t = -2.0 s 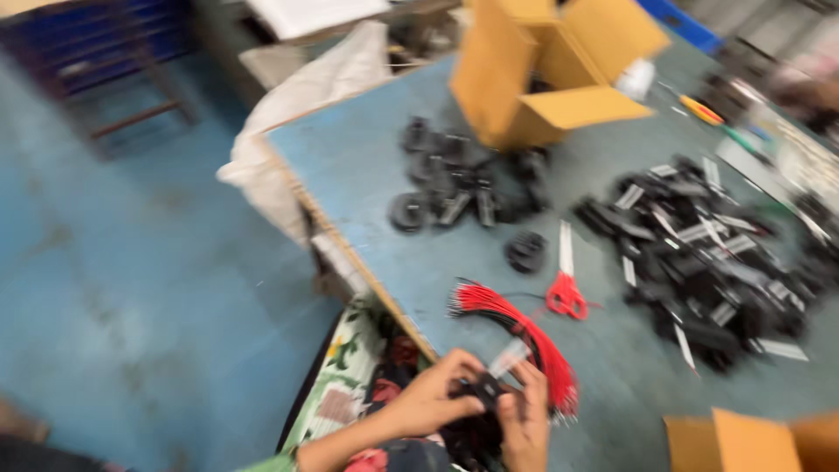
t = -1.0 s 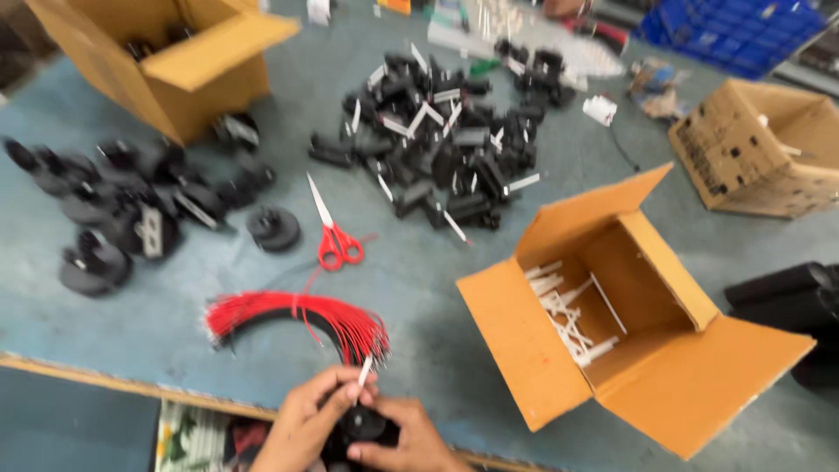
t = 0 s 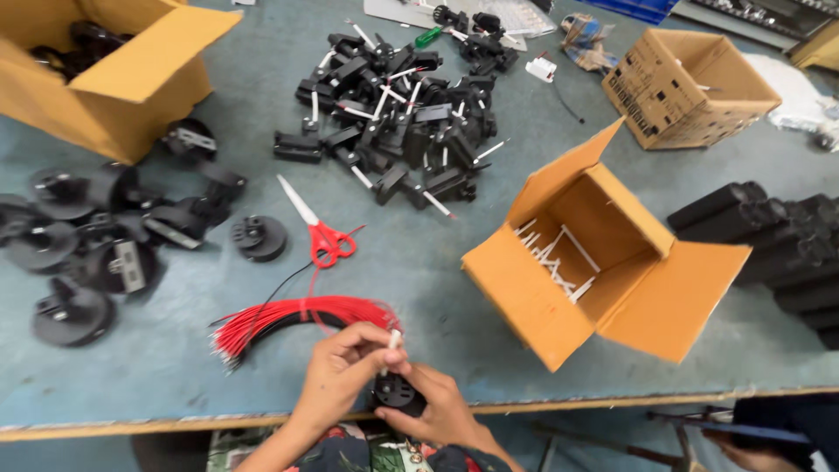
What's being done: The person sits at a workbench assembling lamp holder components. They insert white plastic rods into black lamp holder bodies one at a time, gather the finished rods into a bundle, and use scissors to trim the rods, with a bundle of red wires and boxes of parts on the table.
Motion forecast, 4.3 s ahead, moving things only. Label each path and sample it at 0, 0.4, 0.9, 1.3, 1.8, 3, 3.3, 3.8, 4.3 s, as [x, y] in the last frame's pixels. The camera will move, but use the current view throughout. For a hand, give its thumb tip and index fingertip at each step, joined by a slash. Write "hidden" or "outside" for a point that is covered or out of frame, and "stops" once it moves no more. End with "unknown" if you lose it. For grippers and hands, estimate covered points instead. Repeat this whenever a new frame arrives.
black lamp holder body: [395, 391] [298, 396] [312, 387] [312, 374] stops
short white rod: [392, 345] [285, 364] [305, 336] [307, 328] [330, 333] [310, 293] [338, 303] [339, 325] [317, 309]
red-handled scissors: [320, 231] [320, 231] [320, 231] [314, 227] [346, 230] [389, 287] [379, 341] [374, 350] [386, 315]
left hand: [390, 353]/[395, 344] [279, 376]/[296, 361] [303, 348]/[309, 337] [298, 343]/[304, 330] [317, 347]/[323, 343] [303, 313]/[313, 303] [327, 315]/[329, 310] [336, 329]/[337, 322] [311, 322]/[318, 309]
right hand: [381, 414]/[392, 364] [305, 404]/[304, 365] [329, 381]/[320, 340] [313, 262]/[314, 242] [350, 255]/[366, 225] [389, 335]/[385, 275] [385, 394]/[383, 324] [376, 408]/[377, 341] [380, 352]/[391, 311]

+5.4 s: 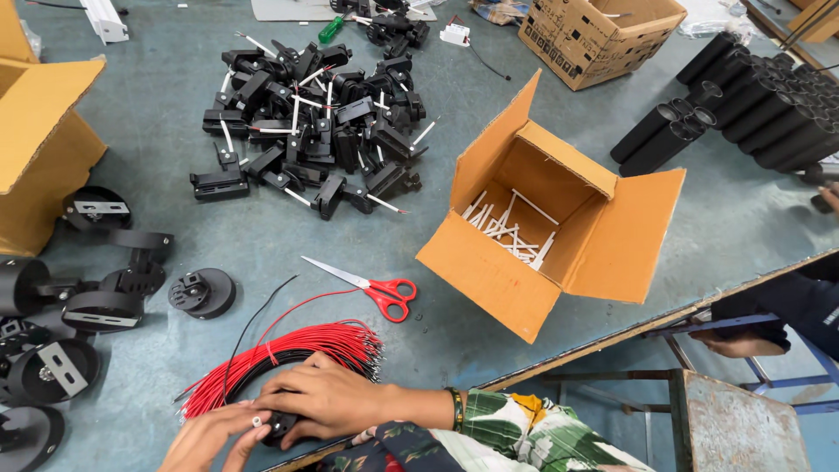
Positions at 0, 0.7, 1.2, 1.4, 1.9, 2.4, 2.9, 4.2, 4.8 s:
black lamp holder body: [279, 425] [294, 410] [299, 405] [296, 404] [281, 341] hidden hidden hidden hidden
short white rod: [257, 422] [278, 400] [282, 395] [281, 394] [301, 280] hidden hidden hidden hidden
left hand: [262, 429]/[255, 419] [284, 405]/[272, 397] [291, 402]/[278, 391] [283, 400]/[274, 395] [235, 415]/[229, 394] [263, 410]/[249, 399] [259, 417]/[250, 407] [266, 421]/[258, 410] [278, 416]/[268, 405]
right hand: [288, 455]/[259, 409] [309, 429]/[281, 388] [311, 425]/[286, 382] [311, 426]/[284, 384] [300, 340]/[280, 311] [307, 79]/[306, 75] outside [554, 206]/[561, 206] [474, 126]/[480, 114]

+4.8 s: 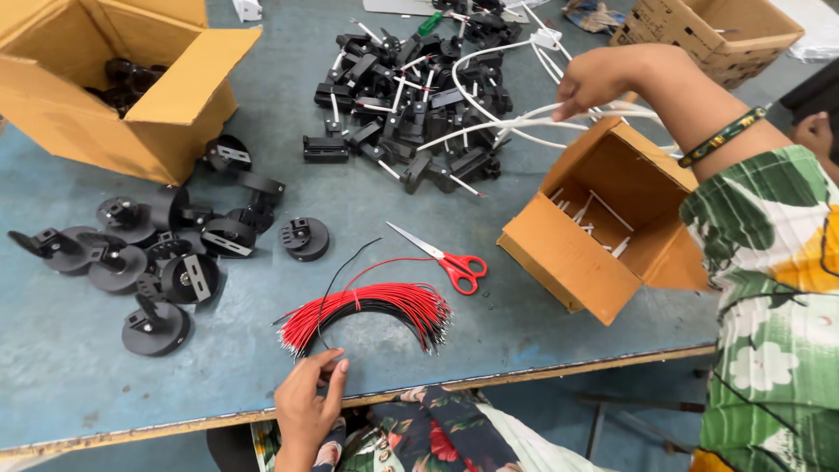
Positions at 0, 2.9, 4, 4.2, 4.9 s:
long white tube: [557, 118] [391, 237] [363, 265] [369, 273] [412, 258]
left hand: [344, 362]/[338, 351] [270, 294]/[265, 288] [255, 310]/[245, 292] [284, 312]/[273, 290] [291, 309]/[284, 293]

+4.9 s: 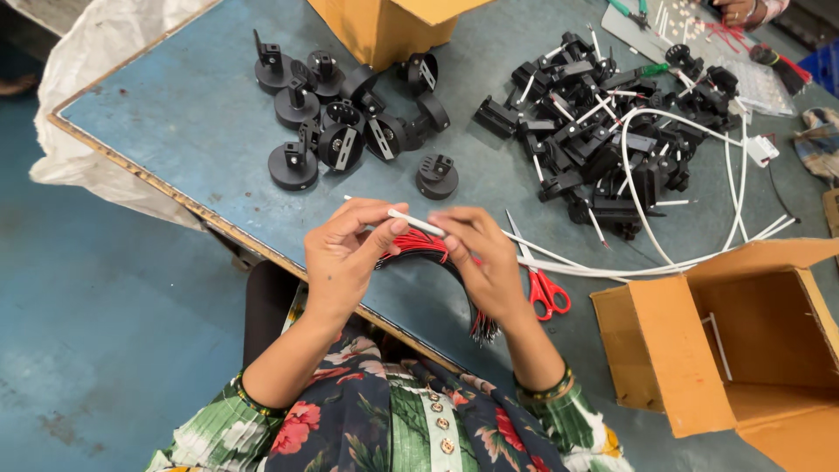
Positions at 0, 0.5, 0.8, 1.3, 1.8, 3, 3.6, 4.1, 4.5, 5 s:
red-handled scissors: [537, 275] [537, 275] [537, 275] [537, 275] [537, 275] [529, 280] [534, 337] [539, 384] [505, 331] [502, 300]
long white tube: [505, 256] [509, 233] [542, 251] [551, 282] [551, 284] [565, 268] [585, 246] [586, 226] [601, 257] [578, 262]
single black wire: hidden [394, 197] [397, 191] [405, 235] [435, 214] [416, 203] [423, 197] [427, 209] stops
left hand: [398, 223]/[400, 207] [341, 174]/[345, 160] [313, 155]/[315, 144] [297, 194]/[301, 187] [399, 222]/[397, 193] [478, 259]/[473, 250] [490, 237]/[484, 227] [496, 200]/[491, 191] [519, 237]/[519, 223] [509, 252]/[499, 221]
right hand: [445, 240]/[433, 220] [470, 211]/[453, 229] [510, 237]/[494, 240] [498, 273]/[496, 262] [492, 264]/[492, 259] [527, 312]/[542, 303] [534, 368]/[529, 345] [528, 421]/[547, 388] [475, 357]/[498, 325] [481, 334]/[484, 297]

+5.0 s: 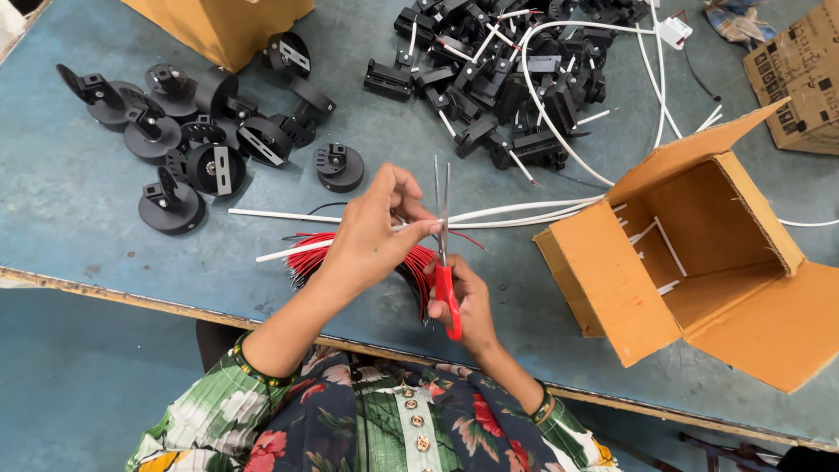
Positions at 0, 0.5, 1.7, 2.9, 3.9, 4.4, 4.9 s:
red-handled scissors: [444, 270] [469, 269] [529, 287] stops
open cardboard box of short white rods: [675, 243] [675, 243] [675, 243] [675, 243] [749, 248] stops
long white tube: [511, 207] [567, 182] stops
medium-length white tube piece: hidden [269, 211] [317, 221] [306, 190] [333, 164] stops
left hand: [431, 223]/[411, 193] [392, 193]/[379, 169] [313, 233]/[317, 206] [312, 193]/[314, 184] [294, 239]/[291, 226] [275, 249]/[267, 243] [273, 246]/[269, 236]
right hand: [432, 311]/[432, 269] [442, 297]/[454, 274] outside outside [590, 252]/[599, 256] [541, 162]/[559, 143] [526, 119]/[545, 108]

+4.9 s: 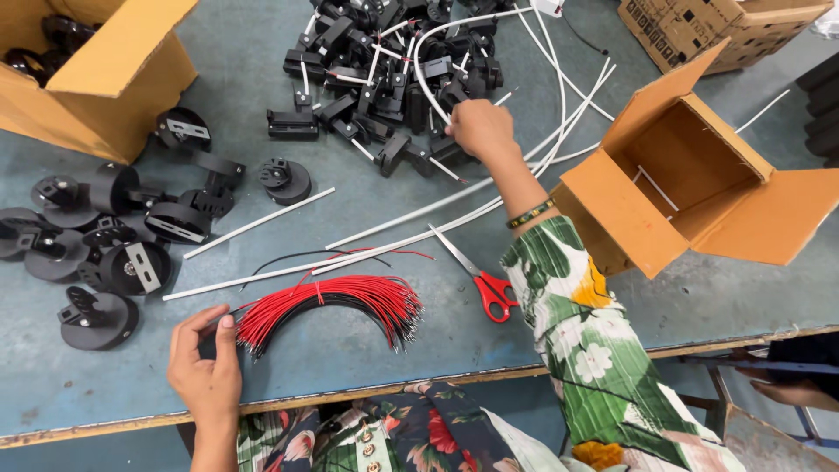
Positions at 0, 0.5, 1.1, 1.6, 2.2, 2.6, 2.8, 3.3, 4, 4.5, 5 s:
long white tube: [478, 186] [478, 186] [478, 186] [478, 186] [452, 182] [430, 187] [427, 188] [426, 188] [464, 175] [478, 147] [475, 126]
long curved white tube: [422, 79] [443, 100] [488, 146] [488, 146] [460, 174] [439, 177] [439, 174] [442, 180] [499, 174] [495, 134] [502, 60]
long white tube: [433, 233] [433, 233] [433, 233] [433, 233] [433, 233] [433, 233] [433, 233] [479, 208] [480, 198] [472, 175] [457, 179]
long white tube: [485, 210] [485, 210] [485, 210] [485, 210] [485, 210] [485, 210] [485, 210] [498, 197] [501, 186] [489, 164] [484, 145]
left hand: [228, 318]/[221, 310] [267, 301]/[244, 267] [329, 241]/[329, 223] [374, 240]/[367, 217] [277, 245]/[275, 239] [262, 277]/[261, 267] [274, 279]/[268, 267] [278, 247]/[276, 245] [322, 246]/[327, 256] [297, 294]/[292, 290] [291, 293]/[288, 280]

